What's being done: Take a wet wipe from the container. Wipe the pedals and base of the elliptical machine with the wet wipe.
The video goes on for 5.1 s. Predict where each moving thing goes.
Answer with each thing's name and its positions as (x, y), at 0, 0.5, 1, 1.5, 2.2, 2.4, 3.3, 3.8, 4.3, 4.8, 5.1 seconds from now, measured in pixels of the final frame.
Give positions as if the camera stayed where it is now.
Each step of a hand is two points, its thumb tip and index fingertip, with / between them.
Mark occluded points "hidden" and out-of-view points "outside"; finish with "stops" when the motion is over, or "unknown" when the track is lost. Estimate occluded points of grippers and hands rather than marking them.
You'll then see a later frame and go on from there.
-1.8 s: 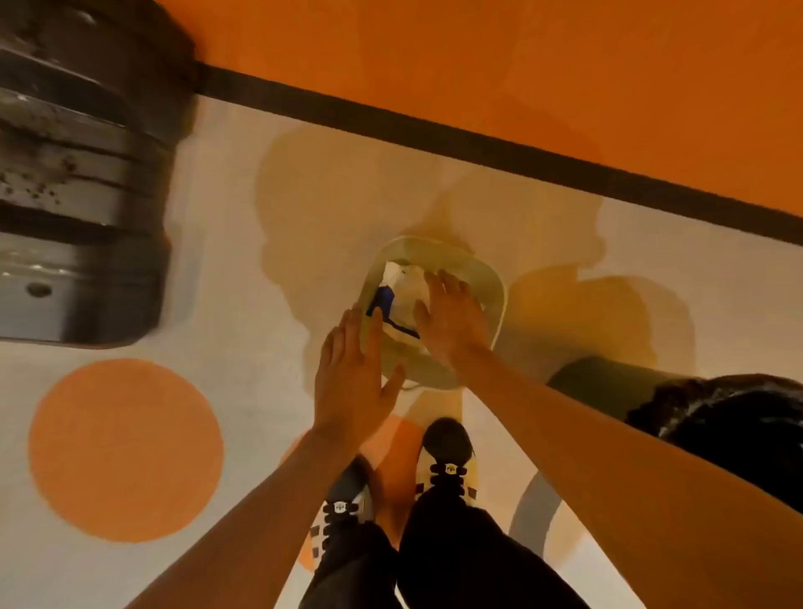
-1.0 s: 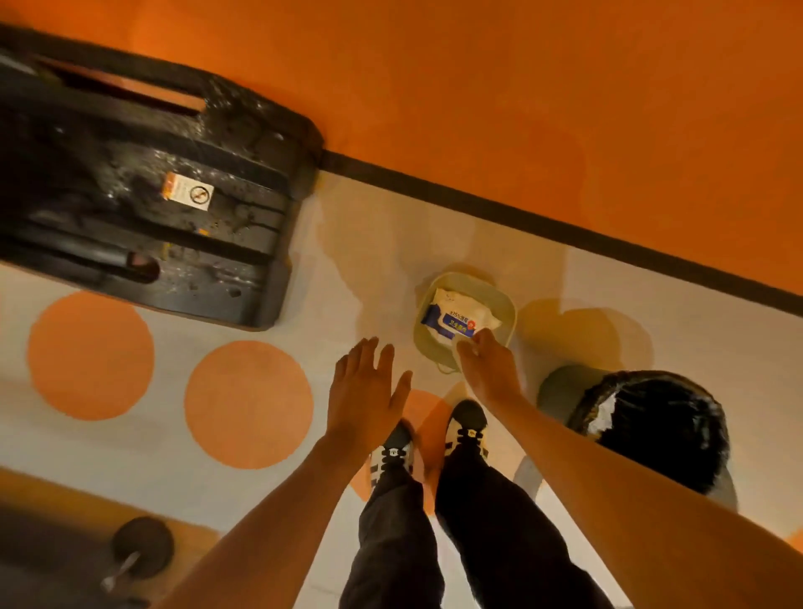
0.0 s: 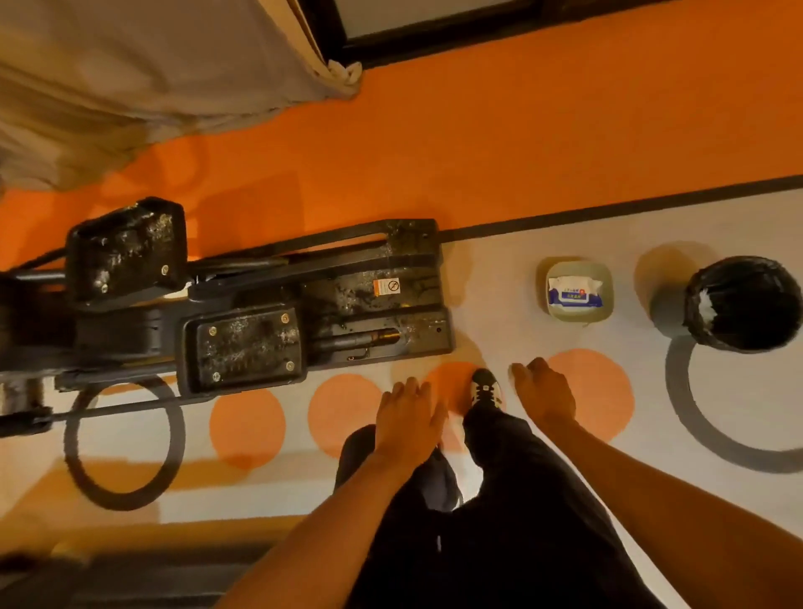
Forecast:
white wet wipe: hidden (448, 357) (436, 334) (440, 338) (457, 341) (441, 341) (442, 322) (437, 319) (424, 327) (419, 330) (431, 318)
left hand: (440, 396)/(426, 389) (404, 373)/(400, 366) (409, 343)/(409, 326) stops
right hand: (517, 364)/(526, 376) (448, 359)/(451, 366) (439, 340)/(440, 335) (434, 351)/(446, 337) (446, 350)/(461, 344) (426, 352)/(439, 340) (438, 334)/(442, 323) (432, 332)/(438, 317) (416, 343)/(422, 321) (409, 348)/(417, 327) (422, 328)/(435, 311)

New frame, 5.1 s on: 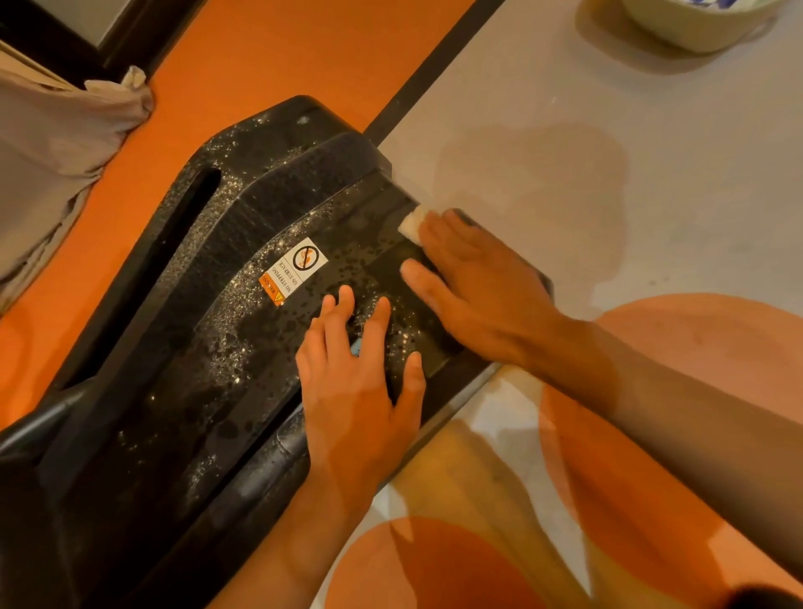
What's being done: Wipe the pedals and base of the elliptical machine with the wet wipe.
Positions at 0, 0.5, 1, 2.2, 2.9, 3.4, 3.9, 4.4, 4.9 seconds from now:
white wet wipe: (414, 225) (417, 277) (456, 275) (391, 347) (376, 345) (366, 323) (355, 333) (347, 350) (342, 352)
left hand: (406, 347)/(376, 308) (404, 345)/(375, 301) (298, 425)/(263, 376) (309, 433)/(271, 383) stops
right hand: (400, 260)/(420, 216) (400, 343)/(423, 277) (478, 311)/(472, 260) (396, 416)/(401, 346) (390, 433)/(393, 342) (387, 405)/(383, 314) (372, 422)/(379, 320) (369, 458)/(368, 348) (365, 443)/(357, 352)

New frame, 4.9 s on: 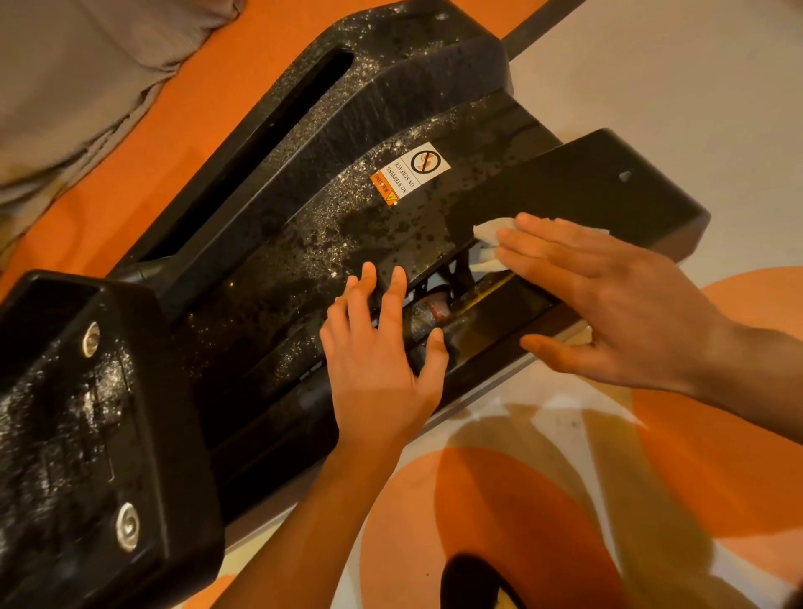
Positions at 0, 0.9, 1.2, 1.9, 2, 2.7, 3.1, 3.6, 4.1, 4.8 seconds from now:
white wet wipe: (496, 239) (508, 216) (424, 214) (489, 285) (510, 251) (475, 281) (548, 240) (542, 257) (481, 298) (359, 400)
left hand: (431, 325)/(394, 271) (430, 328)/(393, 273) (431, 324)/(392, 272) (431, 323)/(392, 273) (430, 324)/(391, 273) (426, 329)/(392, 273) (417, 326)/(389, 274) (413, 325)/(387, 274) (413, 347)/(381, 277) (229, 559)/(234, 488)
right hand: (512, 331)/(501, 247) (537, 288)/(521, 217) (430, 278)/(436, 207) (507, 376)/(508, 291) (523, 330)/(525, 255) (460, 370)/(483, 282) (552, 315)/(566, 242) (508, 345)/(547, 268) (464, 386)/(486, 311) (375, 489)/(364, 409)

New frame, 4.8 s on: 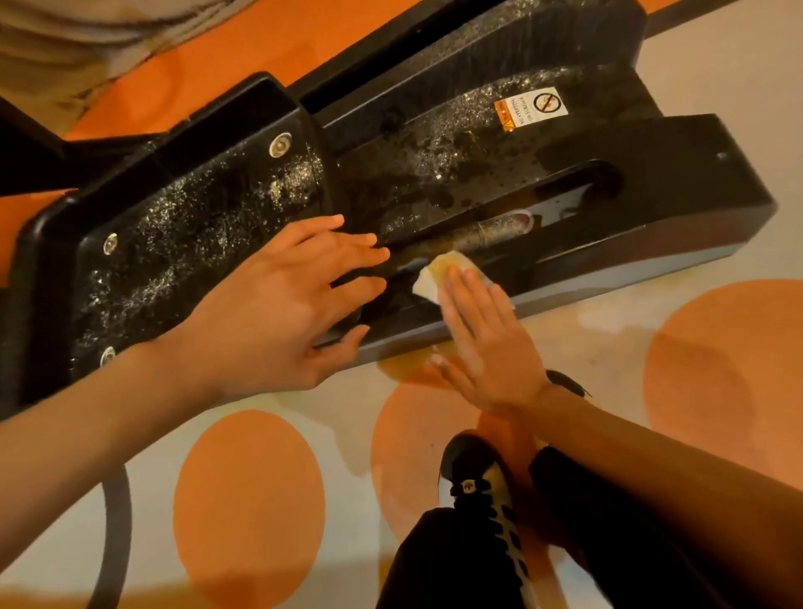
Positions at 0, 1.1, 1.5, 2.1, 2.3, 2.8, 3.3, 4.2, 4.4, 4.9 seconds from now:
white wet wipe: (443, 275) (492, 272) (341, 336) (312, 347) (321, 344) (449, 268) (545, 222) (558, 234) (547, 240) (507, 237)
left hand: (364, 320)/(373, 278) (281, 340)/(297, 267) (276, 348)/(295, 276) (273, 346)/(294, 273) (274, 346)/(292, 273) (280, 358)/(296, 265) (316, 336)/(339, 254) (318, 343)/(338, 261) (317, 342)/(338, 262) (320, 348)/(337, 264)
right hand: (434, 346)/(444, 283) (534, 326)/(502, 271) (391, 372)/(347, 328) (370, 393)/(323, 339) (380, 379)/(325, 337) (441, 349)/(449, 275) (547, 296)/(564, 220) (446, 243)/(500, 227) (463, 270)/(488, 223) (529, 238)/(518, 212)

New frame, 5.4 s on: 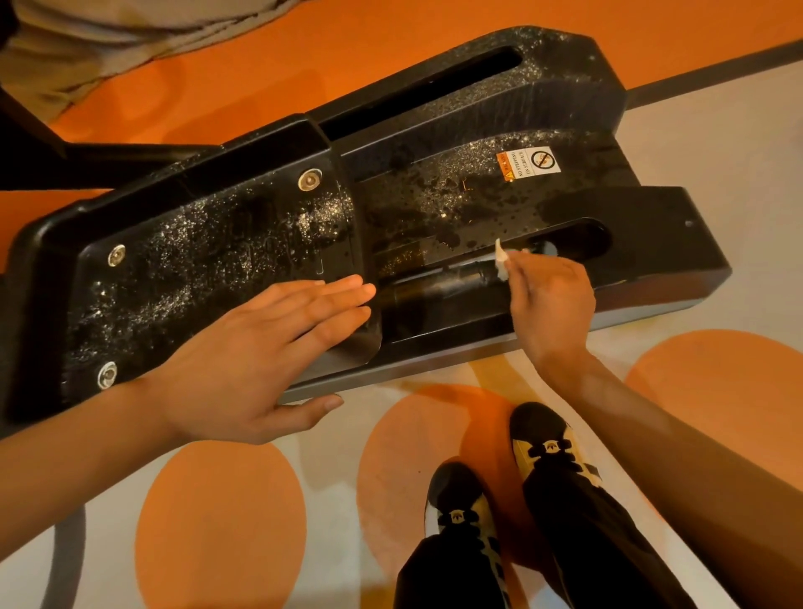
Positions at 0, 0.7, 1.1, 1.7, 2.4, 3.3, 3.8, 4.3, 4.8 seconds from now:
white wet wipe: (502, 260) (436, 275) (411, 284) (509, 257) (489, 271) (501, 270) (515, 200) (381, 254) (453, 224)
right hand: (516, 260)/(511, 265) (417, 314)/(436, 291) (392, 325)/(418, 298) (466, 282)/(520, 282) (482, 324)/(483, 278) (511, 308)/(506, 276) (480, 245)/(508, 211) (365, 312)/(358, 266) (424, 270)/(446, 234)

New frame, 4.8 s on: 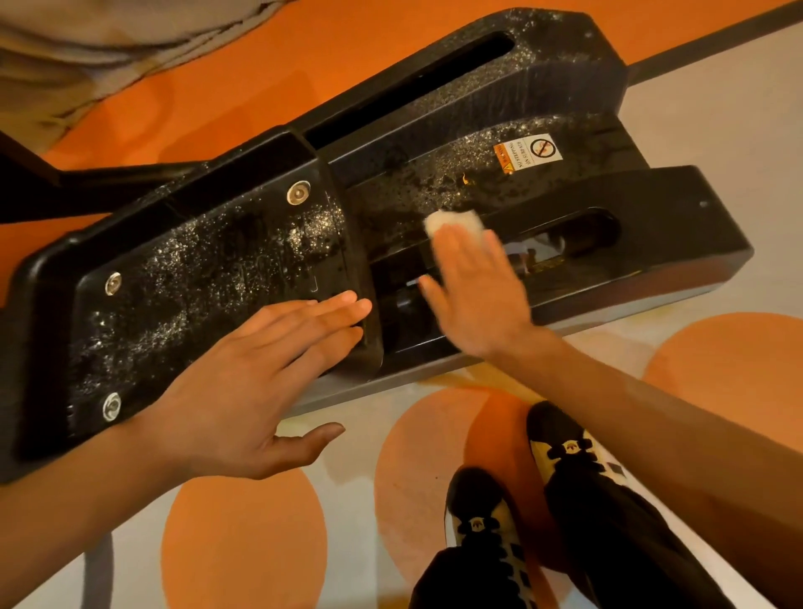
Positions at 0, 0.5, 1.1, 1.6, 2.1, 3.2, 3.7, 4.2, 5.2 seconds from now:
white wet wipe: (452, 225) (573, 191) (497, 215) (520, 277) (642, 229) (396, 250) (342, 278) (317, 195) (325, 282)
left hand: (353, 412)/(361, 324) (351, 412)/(359, 325) (349, 410)/(360, 325) (349, 410)/(359, 322) (351, 409)/(360, 324) (341, 399)/(345, 305) (269, 387)/(279, 304) (267, 386)/(281, 308) (260, 391)/(278, 312)
right hand: (425, 275)/(446, 235) (559, 210)/(585, 188) (477, 245)/(517, 193) (480, 345)/(515, 280) (607, 286)/(642, 235) (404, 241)/(410, 240) (340, 327)/(354, 260) (289, 236)/(323, 190) (296, 374)/(328, 272)

